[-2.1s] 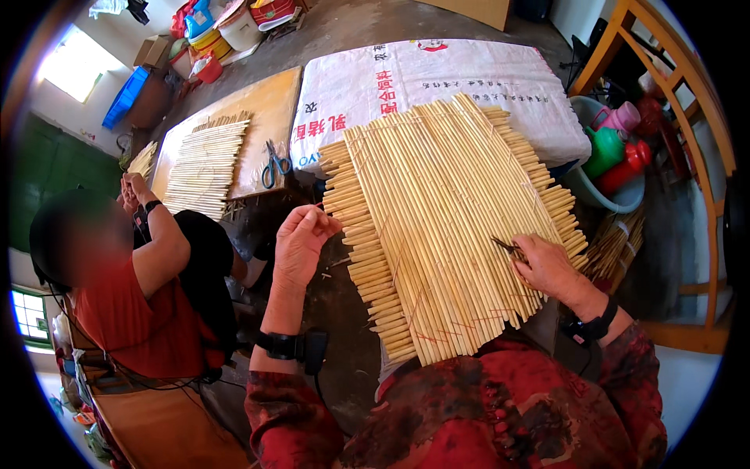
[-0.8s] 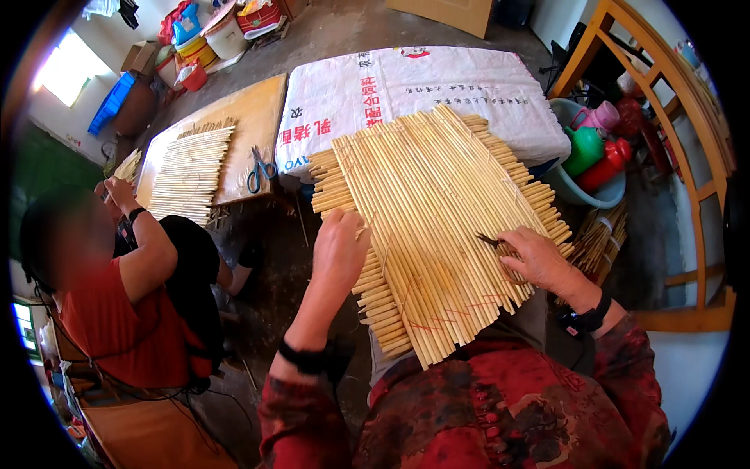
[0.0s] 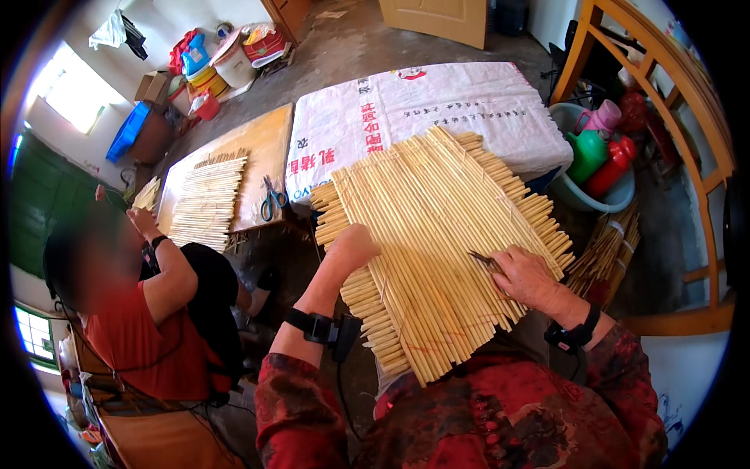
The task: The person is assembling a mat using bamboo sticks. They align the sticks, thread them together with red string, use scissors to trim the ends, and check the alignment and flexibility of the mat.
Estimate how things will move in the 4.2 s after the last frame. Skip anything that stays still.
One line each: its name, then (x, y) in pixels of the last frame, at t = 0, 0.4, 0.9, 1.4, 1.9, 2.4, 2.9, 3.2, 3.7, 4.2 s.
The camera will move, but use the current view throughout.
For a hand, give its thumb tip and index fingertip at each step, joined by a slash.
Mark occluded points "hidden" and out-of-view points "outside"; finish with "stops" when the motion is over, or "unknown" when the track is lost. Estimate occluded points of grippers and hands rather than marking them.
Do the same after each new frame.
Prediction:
bamboo stick mat: (436, 246) (438, 244) (461, 233) (457, 202) (439, 180) (336, 180) (291, 161) (355, 122) (482, 250) (462, 253)
copper-handled scissors: (486, 261) (505, 249) hidden (707, 166) (626, 154) (547, 152) (519, 148) (528, 149) stops
left hand: (374, 247)/(364, 247) (327, 270)/(340, 268) (366, 268)/(375, 258) (351, 274)/(351, 252) (329, 295)/(318, 262) (261, 323)/(250, 303) (274, 330)/(251, 309) (349, 296)/(324, 270) (452, 341)/(459, 315) (447, 342)/(457, 321)
right hand: (497, 275)/(498, 259) (514, 272)/(513, 242) unknown

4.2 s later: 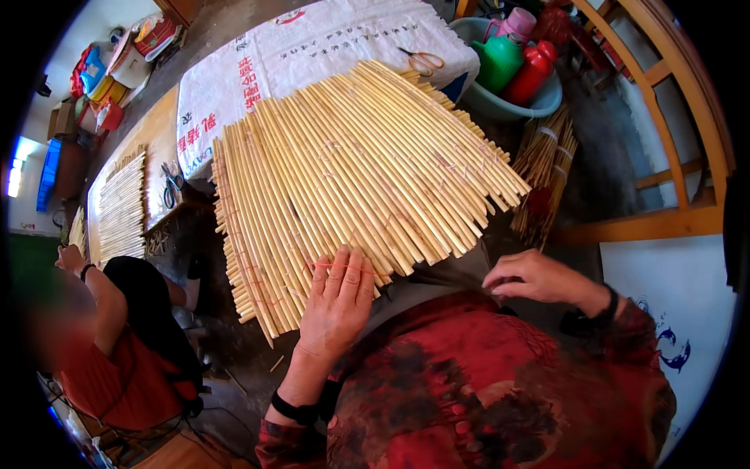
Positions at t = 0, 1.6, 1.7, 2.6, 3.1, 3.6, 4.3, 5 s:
bamboo stick mat: (352, 182) (345, 181) (349, 181) (358, 26) (355, 14) (384, 18) (407, 51) (361, 123)
red string with needle: hidden (482, 244) (488, 249) (377, 140) (318, 92) (385, 42) (416, 104) (442, 166)
left hand: (361, 289)/(364, 262) (360, 284)/(363, 257) (359, 284)/(361, 256) (239, 132)/(240, 97) (266, 141)/(260, 103) (292, 154)/(290, 108) (317, 186)/(319, 140) (329, 260)/(337, 208)
right hand: (493, 288)/(482, 277) (531, 254)/(516, 248) (519, 266)/(507, 252) (312, 74)/(301, 82) (348, 91)/(332, 95) (334, 84)/(323, 86) (383, 124)/(372, 124) (381, 146)/(356, 153)

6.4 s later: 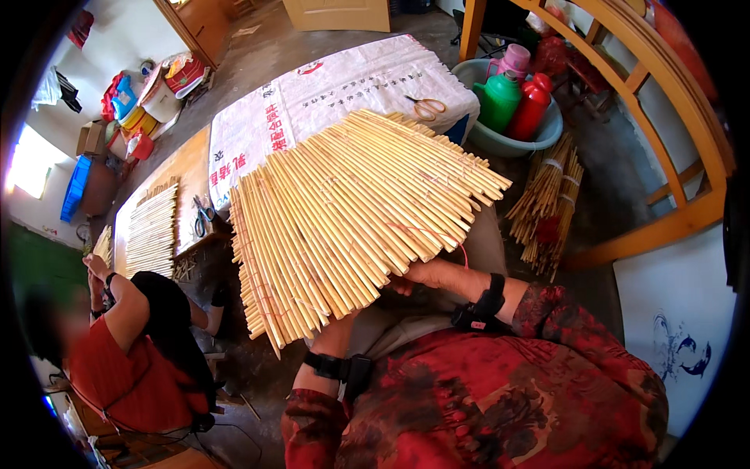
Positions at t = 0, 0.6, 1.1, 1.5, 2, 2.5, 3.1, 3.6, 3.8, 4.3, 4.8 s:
bamboo stick mat: (352, 211) (357, 217) (355, 213) (353, 215) (349, 216) (350, 215) (344, 212) (335, 218) (329, 221) (319, 227) (316, 224)
red string with needle: (462, 252) (418, 239) (361, 223) (378, 210) (372, 210) (368, 207) (371, 211) (368, 212) (350, 239) (336, 243) (337, 240)
left hand: (359, 281)/(353, 268) (361, 287)/(355, 273) (354, 300)/(352, 286) (359, 287)/(359, 272) (355, 292)/(357, 278) (357, 288)/(360, 273) (355, 288)/(343, 269) (355, 303)/(364, 302) (367, 342)/(363, 325) (376, 310)/(375, 280) (371, 309)/(374, 278)
right hand: (378, 264)/(379, 279) (391, 280)/(392, 290) (395, 284)/(385, 272) (398, 211)/(387, 201) (396, 216)/(385, 204) (395, 214)/(379, 203) (397, 214)/(384, 204) (391, 211)/(383, 206) (370, 228)/(368, 227) (363, 238)/(359, 234) (363, 245)/(355, 236)

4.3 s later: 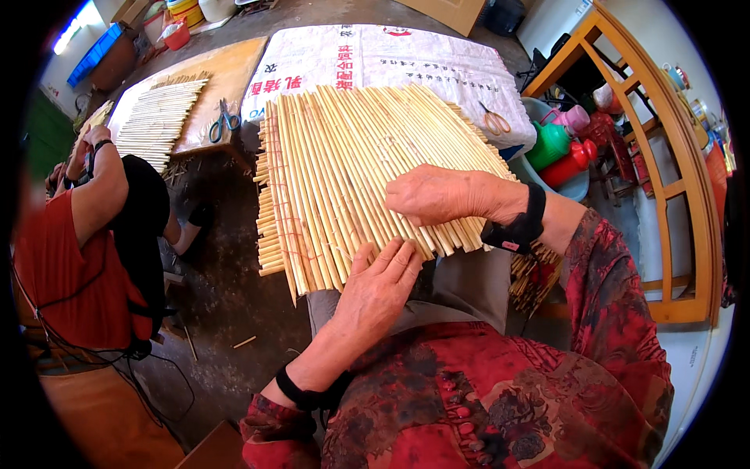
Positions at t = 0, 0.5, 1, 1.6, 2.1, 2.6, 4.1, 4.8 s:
bamboo stick mat: (375, 182) (371, 177) (374, 178) (391, 173) (391, 173) (391, 173) (444, 77) (441, 63)
red string with needle: (387, 205) (389, 202) (393, 198) (394, 205) (408, 208) (413, 217) hidden hidden
left hand: (405, 287)/(418, 256) (399, 284)/(414, 253) (402, 279)/(410, 249) (392, 216)/(381, 210) (396, 192)/(398, 209) (403, 173)/(411, 177) (356, 113)/(365, 89) (376, 105)/(379, 82)
right hand: (410, 210)/(408, 205) (407, 218)/(404, 205) (403, 211)/(402, 212) (402, 205)/(400, 207) (421, 223)/(409, 217) (415, 213)/(416, 235) (404, 134)/(384, 130) (394, 96)/(381, 95)

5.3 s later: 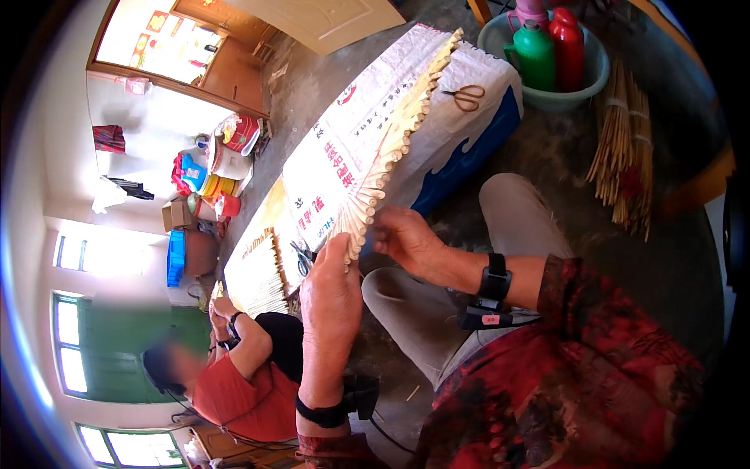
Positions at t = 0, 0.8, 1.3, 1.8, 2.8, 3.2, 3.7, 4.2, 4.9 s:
bamboo stick mat: (393, 147) (389, 194) (407, 212) (423, 217) (366, 218) (324, 207) (328, 215) (327, 219) (344, 222)
red string with needle: hidden (406, 168) (429, 192) (435, 197) (364, 196) hidden hidden hidden (338, 203)
left hand: (351, 264)/(347, 240) (400, 279)/(391, 253) (420, 301)/(414, 278) (449, 299)/(439, 285) (388, 278)/(388, 276) (334, 233)/(332, 221) (319, 244)/(319, 241) (322, 247)/(319, 242) (358, 252)/(354, 241)
right hand: (376, 214)/(371, 216) (419, 220)/(397, 223) (442, 269)/(429, 256) (450, 253)/(438, 256) (401, 188)/(393, 213) (333, 167)/(335, 198) (337, 186)/(338, 212) (336, 196)/(338, 218) (357, 202)/(355, 217)

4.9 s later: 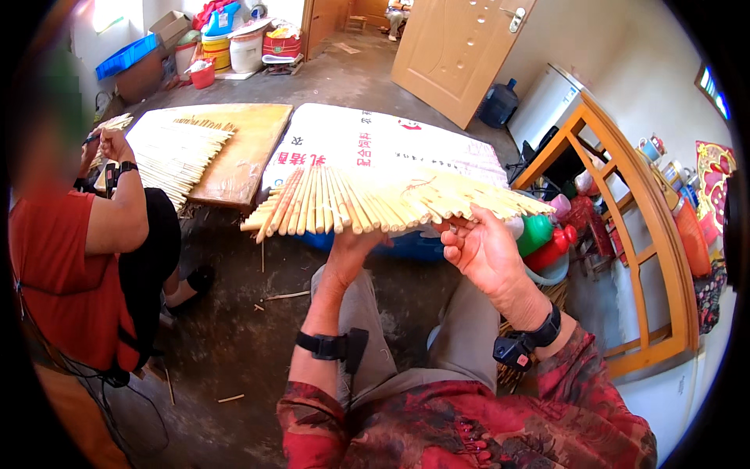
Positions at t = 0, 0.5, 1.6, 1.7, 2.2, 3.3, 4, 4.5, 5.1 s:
bamboo stick mat: (387, 199) (392, 196) (402, 253) (404, 254) (397, 258) (376, 265) (371, 269) (377, 273) (382, 273)
red string with needle: (416, 185) (412, 189) (407, 239) (407, 239) (400, 240) (403, 260) (382, 259) (365, 251) (370, 252)
left hand: (380, 232)/(383, 221) (366, 236)/(376, 231) (384, 321)/(382, 301) (383, 322)/(382, 302) (376, 340)/(382, 341) (312, 349)/(310, 346) (307, 326)/(316, 319) (313, 338)/(296, 311) (304, 339)/(295, 327)
right hand: (474, 205)/(446, 210) (470, 219)/(445, 218) (466, 306)/(447, 308) (465, 309)/(445, 311) (468, 334)/(452, 321) (413, 301)/(418, 300) (401, 268)/(388, 253) (402, 279)/(381, 263) (405, 278)/(401, 273)

